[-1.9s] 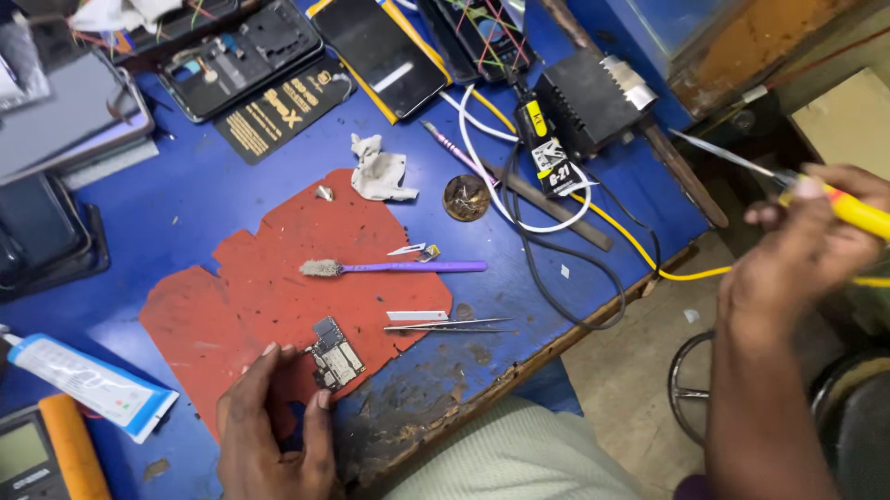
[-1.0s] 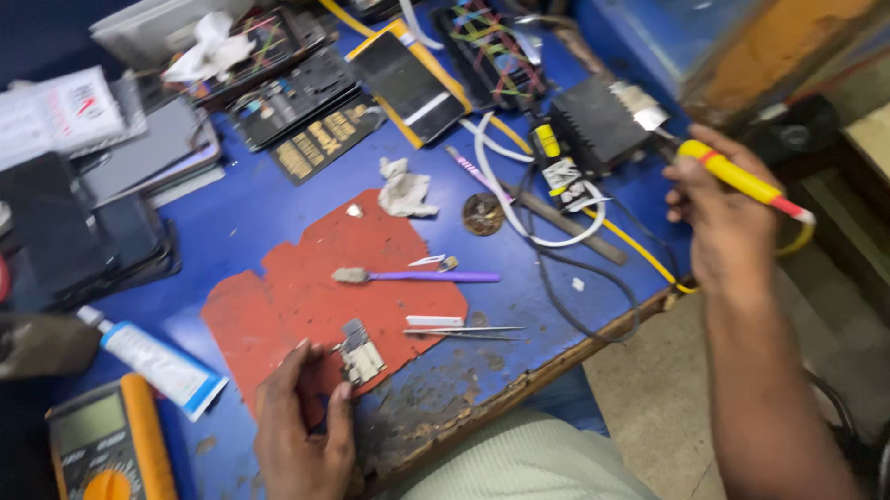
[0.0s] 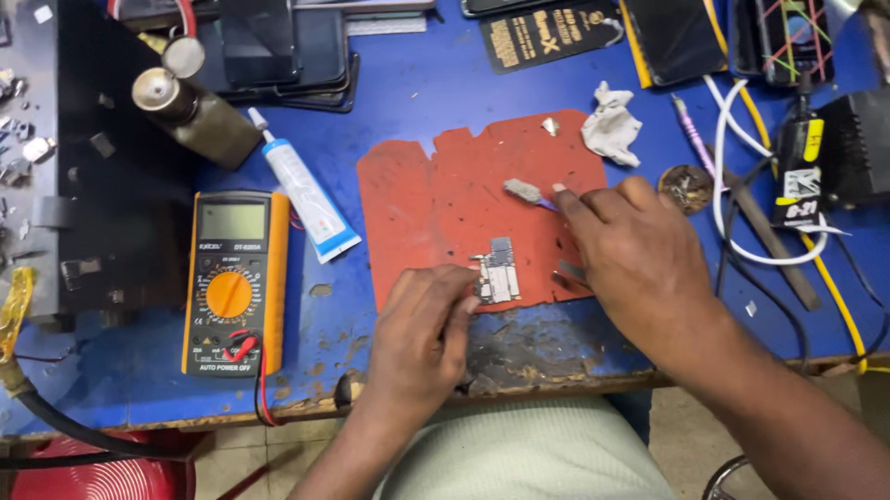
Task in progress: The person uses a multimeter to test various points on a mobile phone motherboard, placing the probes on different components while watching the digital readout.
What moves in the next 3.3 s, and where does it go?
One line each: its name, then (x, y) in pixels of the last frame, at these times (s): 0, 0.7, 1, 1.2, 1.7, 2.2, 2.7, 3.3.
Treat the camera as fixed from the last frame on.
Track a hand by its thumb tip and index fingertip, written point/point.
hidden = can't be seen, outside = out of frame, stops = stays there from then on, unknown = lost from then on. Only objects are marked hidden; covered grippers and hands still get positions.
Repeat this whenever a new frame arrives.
purple toothbrush: (553, 207) (559, 273) (557, 271) (561, 288) (553, 273) (586, 253) (582, 255) (588, 240)
left hand: (467, 299)/(469, 279) (474, 320)/(484, 278) (476, 321)/(487, 280) (478, 317)/(489, 277) stops
right hand: (569, 257)/(559, 196) (549, 295)/(531, 257) (543, 293)/(528, 259) (548, 298)/(531, 265) (551, 293)/(537, 262) (550, 274)/(551, 262) (546, 272)/(549, 264) (546, 263)/(549, 248)

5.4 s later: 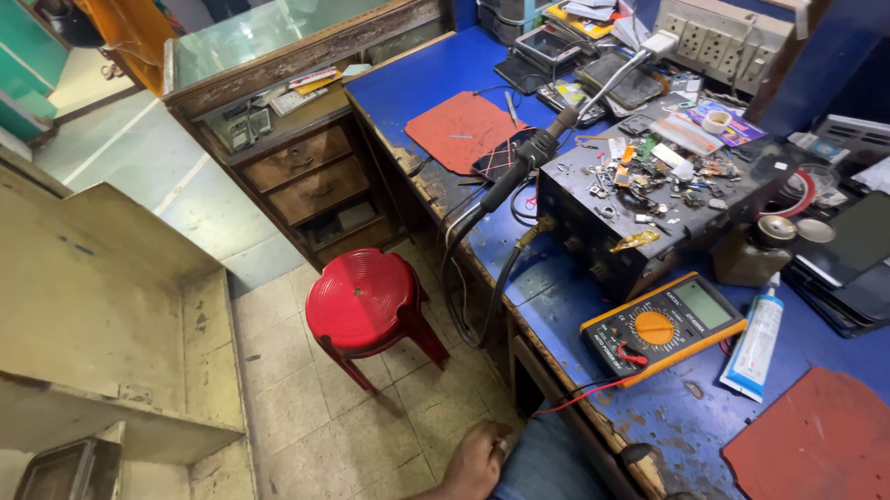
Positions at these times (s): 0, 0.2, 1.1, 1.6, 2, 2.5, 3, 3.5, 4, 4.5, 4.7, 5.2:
left hand: (509, 460)/(515, 446) (521, 436)/(526, 438) outside/(860, 486) outside/(853, 499) outside outside stops
right hand: (746, 473)/(755, 472) (750, 463)/(760, 463) outside outside outside outside outside outside outside outside outside outside

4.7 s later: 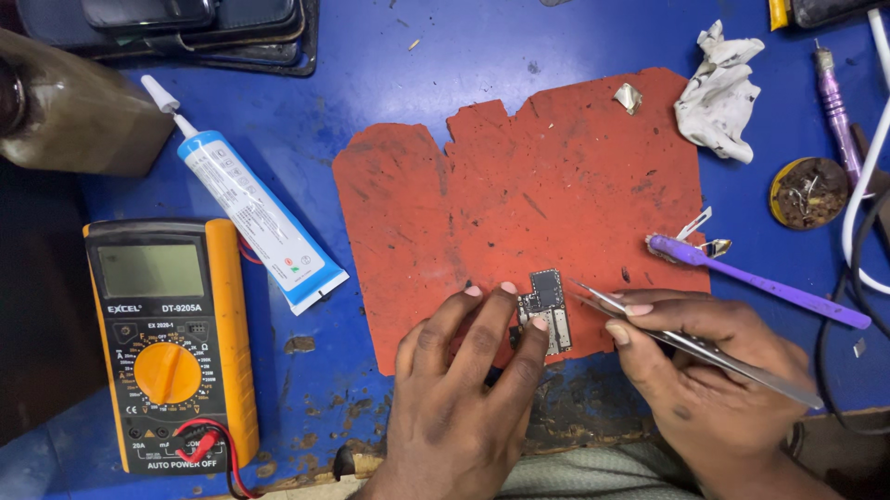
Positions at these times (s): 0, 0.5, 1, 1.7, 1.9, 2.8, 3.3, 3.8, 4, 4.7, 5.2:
metal tweezers: (697, 346) (689, 347) (694, 346) (690, 343) (694, 340) (691, 338) (692, 337) (716, 323) (738, 292) (630, 249) (643, 239)
left hand: (521, 378)/(536, 331) (520, 375)/(539, 330) (521, 377)/(538, 328) (522, 373)/(538, 327) (524, 372)/(538, 328) (522, 369)/(535, 323) (520, 371)/(539, 322) (523, 371)/(539, 323) (533, 375)/(535, 327) (301, 470)/(291, 461) (336, 452)/(334, 444)
right hand: (622, 325)/(650, 309) (618, 324)/(644, 311) (622, 325)/(652, 314) (622, 324)/(646, 305) (623, 322)/(648, 307) (617, 323)/(639, 308) (620, 320)/(638, 303) (635, 320)/(663, 310) (710, 325)/(773, 297) (654, 345)/(687, 320) (629, 411)/(640, 413)

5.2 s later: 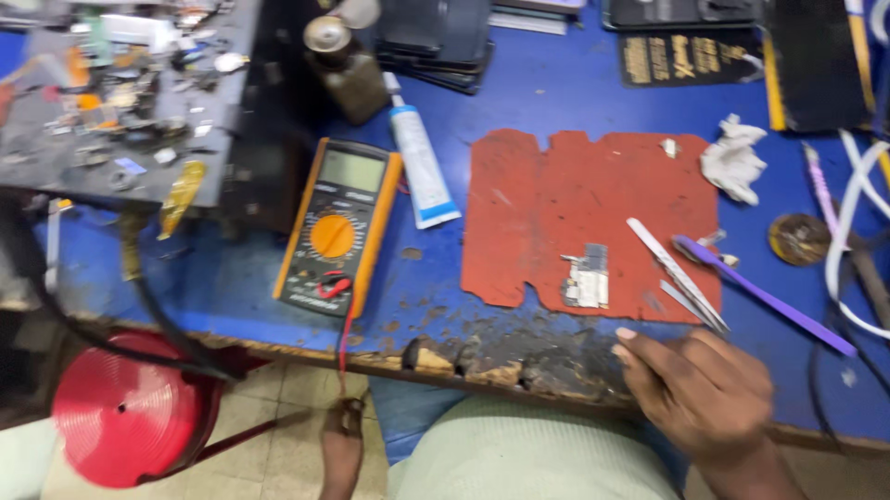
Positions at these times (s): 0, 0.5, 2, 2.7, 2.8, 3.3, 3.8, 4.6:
red multimeter probe: hidden (324, 467) (537, 289) (539, 295) (541, 296) (539, 308) (541, 315) (305, 269)
black multimeter probe: hidden hidden (636, 293) (665, 262) (667, 261) (661, 260) (668, 294) (658, 337)
left hand: (354, 403)/(355, 398) (336, 433)/(348, 448) (561, 283)/(558, 263) (561, 287)/(562, 263) (558, 289)/(565, 266) (559, 296)/(566, 276) (556, 302)/(563, 279) (307, 232)/(291, 223)
right hand: (623, 345)/(630, 335) (616, 352)/(621, 340) (608, 288)/(620, 272) (634, 254)/(652, 243) (632, 251)/(652, 241) (630, 244)/(648, 233) (633, 286)/(648, 287) (663, 356)/(651, 327)

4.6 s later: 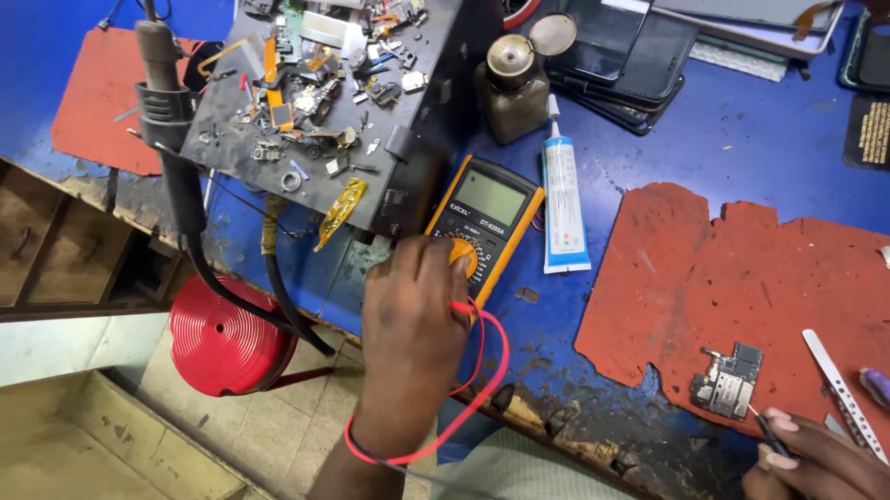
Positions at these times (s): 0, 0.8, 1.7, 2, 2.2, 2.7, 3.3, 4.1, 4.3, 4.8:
red multimeter probe: (453, 304) (449, 298) (580, 413) (690, 430) (688, 435) (681, 427) (682, 429) (678, 430) stops
black multimeter probe: (779, 444) (781, 449) (859, 471) (854, 469) (837, 467) (830, 465) (871, 437) (861, 436) (856, 436) (853, 440)
orange multimeter dial: (458, 258) (461, 253) (477, 236) stops
left hand: (464, 266)/(450, 253) (458, 263)/(451, 246) (615, 416)/(624, 354) (716, 430)/(726, 409) (709, 428)/(727, 409) (707, 419)/(721, 396) (701, 424)/(723, 405) (697, 419)/(721, 401) (696, 418)/(721, 400) (691, 425)/(715, 406)
right hand: (779, 468)/(773, 431) (770, 479)/(767, 448) (830, 436)/(856, 447) (800, 430)/(833, 428) (780, 427)/(815, 425) (774, 419)/(809, 421) (817, 393)/(869, 406) (809, 394)/(861, 407) (805, 395)/(859, 407) (798, 400)/(853, 410)

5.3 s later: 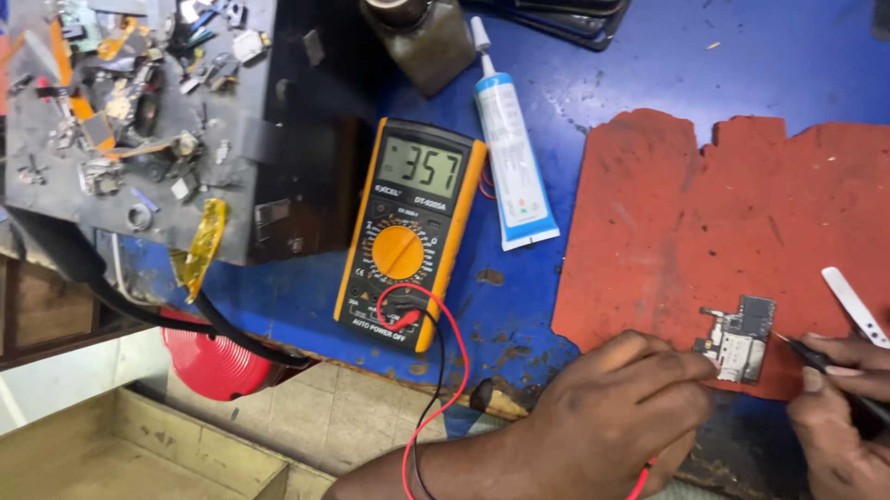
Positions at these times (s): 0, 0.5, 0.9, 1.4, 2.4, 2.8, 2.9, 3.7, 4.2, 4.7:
black multimeter probe: (848, 387) (867, 399) (882, 394) (888, 393) outside outside outside (882, 392) (888, 392) outside
left hand: (689, 428)/(692, 415) (685, 410)/(704, 395) (695, 400)/(717, 386) (697, 401)/(717, 385) (701, 401)/(720, 383) (700, 405)/(724, 387) (703, 410)/(725, 391) (694, 405)/(712, 388) stops
right hand: (820, 366)/(800, 345) (809, 348)/(862, 356) (818, 350)/(881, 355) (819, 349)/(884, 357) (827, 351)/(887, 355) (827, 354)/(882, 365) (825, 362)/(878, 371) (823, 347)/(882, 356) (825, 354)/(885, 358) (826, 356)/(889, 362)

